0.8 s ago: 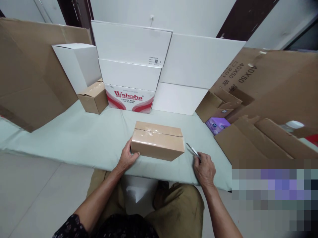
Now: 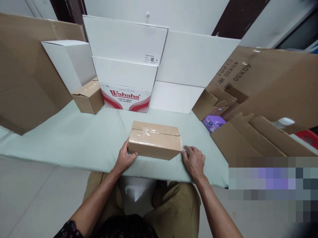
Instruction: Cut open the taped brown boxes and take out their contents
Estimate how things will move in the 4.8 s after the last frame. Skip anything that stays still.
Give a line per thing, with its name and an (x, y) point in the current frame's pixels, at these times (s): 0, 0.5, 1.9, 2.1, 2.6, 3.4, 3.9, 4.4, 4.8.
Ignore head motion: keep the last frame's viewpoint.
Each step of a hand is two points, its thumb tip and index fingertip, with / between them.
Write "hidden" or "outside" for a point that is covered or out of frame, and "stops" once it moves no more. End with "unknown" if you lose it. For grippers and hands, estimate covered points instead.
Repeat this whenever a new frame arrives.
right hand: (184, 150)/(183, 147) (172, 156)/(176, 144) (172, 161)/(172, 154) (171, 161)/(173, 155) (172, 161)/(173, 153) (188, 154)/(188, 150) (192, 154)/(192, 153) (187, 152)/(186, 151) (183, 150)/(184, 150)

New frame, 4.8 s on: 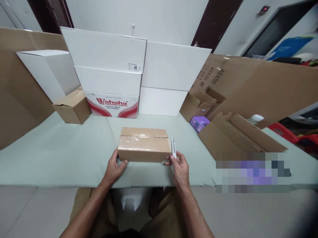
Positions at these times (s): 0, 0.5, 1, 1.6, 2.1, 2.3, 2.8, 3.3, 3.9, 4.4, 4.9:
white utility knife: (174, 150) (173, 151) (173, 150) (173, 150) (173, 148) (174, 149) (175, 137) (159, 135) (144, 134) (143, 135) (148, 133)
left hand: (126, 159)/(123, 148) (126, 158)/(123, 149) (125, 158)/(123, 147) (125, 158)/(123, 148) (124, 159)/(123, 147) (124, 159)/(122, 146) (122, 154)/(119, 142) (125, 144)/(120, 133) (123, 142)/(121, 133) (123, 142)/(120, 130) (122, 142)/(124, 132)
right hand: (171, 153)/(173, 152) (170, 155)/(172, 154) (169, 155)/(173, 153) (169, 155)/(173, 153) (168, 154)/(173, 152) (170, 153)/(175, 151) (173, 144)/(174, 140) (164, 139)/(158, 136) (150, 134)/(150, 136) (149, 134)/(149, 137) (154, 134)/(153, 136)

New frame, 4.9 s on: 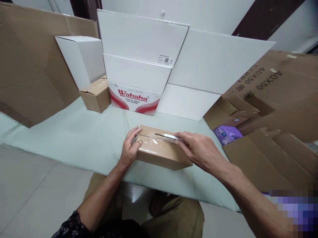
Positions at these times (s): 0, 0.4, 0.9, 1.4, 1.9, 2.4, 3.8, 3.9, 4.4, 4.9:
white utility knife: (170, 137) (183, 133) (184, 136) (185, 139) (183, 141) (183, 141) (180, 143) (178, 142) (168, 140) (165, 140)
right hand: (177, 140)/(174, 141) (187, 137)/(184, 140) (186, 141)/(182, 142) (186, 142)/(182, 141) (184, 144)/(180, 141) (183, 145)/(180, 142) (182, 145)/(178, 143) (182, 146)/(177, 144) (174, 144)/(172, 144) (171, 143)/(170, 144)

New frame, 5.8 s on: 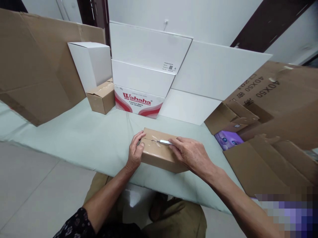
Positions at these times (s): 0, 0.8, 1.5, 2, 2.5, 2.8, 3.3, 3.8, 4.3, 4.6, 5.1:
white utility knife: (164, 142) (231, 144) (170, 144) (167, 142) (166, 142) (166, 142) (165, 142) (170, 144) (177, 146) (179, 147) (189, 151)
right hand: (171, 144)/(171, 146) (230, 146)/(226, 147) (176, 146)/(174, 148) (173, 143)/(173, 147) (173, 143)/(173, 147) (173, 143)/(174, 146) (173, 143)/(174, 146) (180, 147)/(179, 150) (187, 148)/(185, 152) (189, 148)/(189, 153) (199, 152)/(198, 155)

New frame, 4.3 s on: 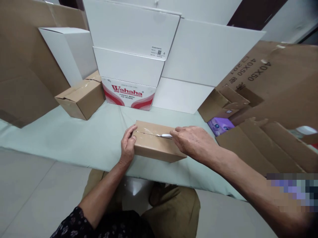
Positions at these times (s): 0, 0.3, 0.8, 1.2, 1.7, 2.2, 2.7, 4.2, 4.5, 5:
white utility knife: (167, 136) (169, 137) (180, 139) (184, 139) (193, 141) (204, 141) (193, 147) (207, 155) stops
left hand: (133, 136)/(136, 127) (133, 136)/(135, 127) (132, 136)/(135, 127) (132, 136)/(135, 127) (132, 137)/(135, 127) (132, 136)/(135, 127) (132, 136)/(134, 127) (131, 142)/(128, 132) (135, 144)/(131, 133) (135, 143)/(132, 136)
right hand: (177, 137)/(176, 140) (180, 137)/(180, 141) (189, 139)/(189, 142) (195, 140)/(194, 143) (201, 141)/(202, 146) (211, 143)/(207, 143) (195, 151)/(193, 149) (186, 145)/(183, 140) (178, 149)/(181, 140) (178, 150)/(182, 141)

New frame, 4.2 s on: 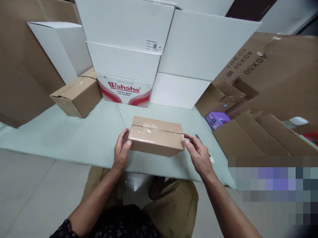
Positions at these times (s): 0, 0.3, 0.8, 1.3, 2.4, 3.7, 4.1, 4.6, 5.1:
small taped brown cardboard box: (156, 136) (157, 135) (157, 135) (156, 136) (156, 135) (147, 133) (157, 134) (158, 132) (158, 131)
left hand: (130, 138)/(127, 129) (134, 140)/(130, 129) (134, 139)/(131, 132) (134, 140)/(132, 135) (138, 153)/(129, 137) (130, 144)/(121, 133) (127, 139)/(125, 128) (137, 136)/(139, 129) (138, 138)/(138, 137)
right hand: (185, 139)/(181, 135) (176, 143)/(180, 134) (176, 144)/(180, 135) (177, 146)/(180, 139) (177, 143)/(183, 146) (166, 151)/(171, 138) (193, 138)/(190, 134) (170, 121)/(169, 122) (168, 110)/(171, 111)

